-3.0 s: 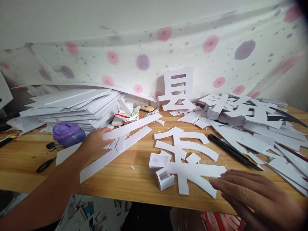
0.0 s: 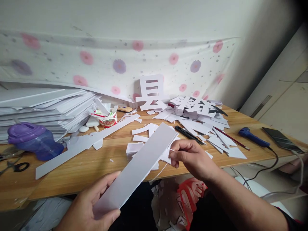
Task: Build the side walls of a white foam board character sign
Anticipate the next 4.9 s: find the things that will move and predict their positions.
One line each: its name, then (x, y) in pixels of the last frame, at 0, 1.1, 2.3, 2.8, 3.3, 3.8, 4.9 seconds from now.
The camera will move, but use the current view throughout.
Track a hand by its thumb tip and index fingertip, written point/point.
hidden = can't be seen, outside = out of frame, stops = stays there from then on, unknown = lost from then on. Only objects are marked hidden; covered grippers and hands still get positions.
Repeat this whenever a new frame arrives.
shorter white foam board strip: (137, 170) (151, 175) (144, 181) (147, 176) (148, 157) (159, 174) (152, 191)
left hand: (110, 203)/(118, 174) (122, 207)/(132, 178) (119, 207)/(123, 182) (125, 202)/(126, 177) (135, 185)/(131, 165) (145, 193)/(142, 170) (153, 190)/(157, 189)
right hand: (170, 156)/(174, 161) (186, 158)/(188, 166) (188, 156)/(185, 161) (192, 140)/(191, 149) (185, 167)/(187, 167) (194, 152)/(192, 161) (179, 166)/(179, 168)

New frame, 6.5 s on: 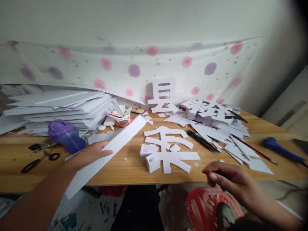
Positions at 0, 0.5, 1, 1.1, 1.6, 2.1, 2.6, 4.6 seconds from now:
long white foam board strip: (114, 137) (115, 134) (107, 137) (106, 136) (183, 115) (230, 149) (222, 143) (91, 198)
shorter white foam board strip: (107, 154) (105, 147) (88, 154) (84, 154) (159, 141) (182, 168) (181, 170) (104, 143)
left hand: (116, 151)/(116, 149) (117, 136)/(117, 129) (116, 138)/(115, 132) (113, 137)/(114, 129) (153, 169)/(145, 151) (205, 178)/(219, 186) (199, 167)/(220, 186) (90, 222)/outside

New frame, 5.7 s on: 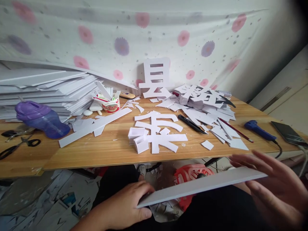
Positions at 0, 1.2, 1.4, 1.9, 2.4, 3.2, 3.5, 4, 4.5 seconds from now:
long white foam board strip: (205, 184) (152, 100) (142, 107) (139, 115) (139, 116) (138, 114) (139, 117) stops
black utility knife: (191, 124) (191, 124) (191, 124) (191, 124) (191, 124) (191, 124) (191, 124) (188, 118) hidden
left hand: (148, 219)/(156, 199) (152, 95)/(153, 94) (140, 98)/(141, 100) (141, 106)/(140, 109) (140, 106)/(139, 109) (142, 108)/(140, 107) stops
right hand: (245, 183)/(246, 156) (163, 140)/(161, 137) (152, 126)/(151, 131) (145, 132)/(143, 130) (147, 137)/(145, 135) (145, 139)/(143, 135) (172, 121)/(172, 120) (187, 121)/(187, 116) unknown

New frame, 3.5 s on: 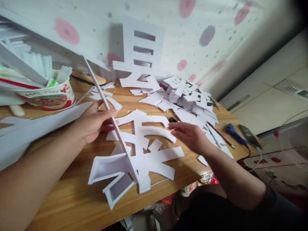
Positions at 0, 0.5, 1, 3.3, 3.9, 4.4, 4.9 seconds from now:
black utility knife: (173, 121) (183, 125) hidden (162, 149) (239, 136) outside outside
left hand: (122, 113)/(114, 104) (121, 114)/(115, 105) (122, 113)/(113, 104) (125, 114)/(118, 104) (117, 111)/(118, 98) unknown
right hand: (171, 136)/(167, 130) (184, 130)/(183, 122) unknown

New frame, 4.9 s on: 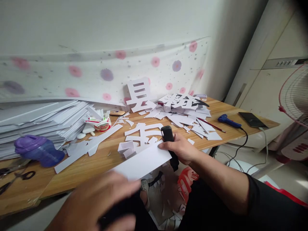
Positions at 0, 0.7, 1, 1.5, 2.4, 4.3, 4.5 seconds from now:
long white foam board strip: (130, 169) (131, 184) (127, 190) (129, 195) (128, 189) (126, 188) (126, 191)
black utility knife: (170, 146) (182, 133) (184, 141) (176, 139) (178, 130) (173, 162) (185, 154)
right hand: (159, 148)/(165, 147) (181, 134)/(175, 131) (183, 150)/(178, 139) (179, 137)/(182, 137) (182, 136)/(181, 126) (181, 169)/(171, 157) (188, 160)/(181, 150)

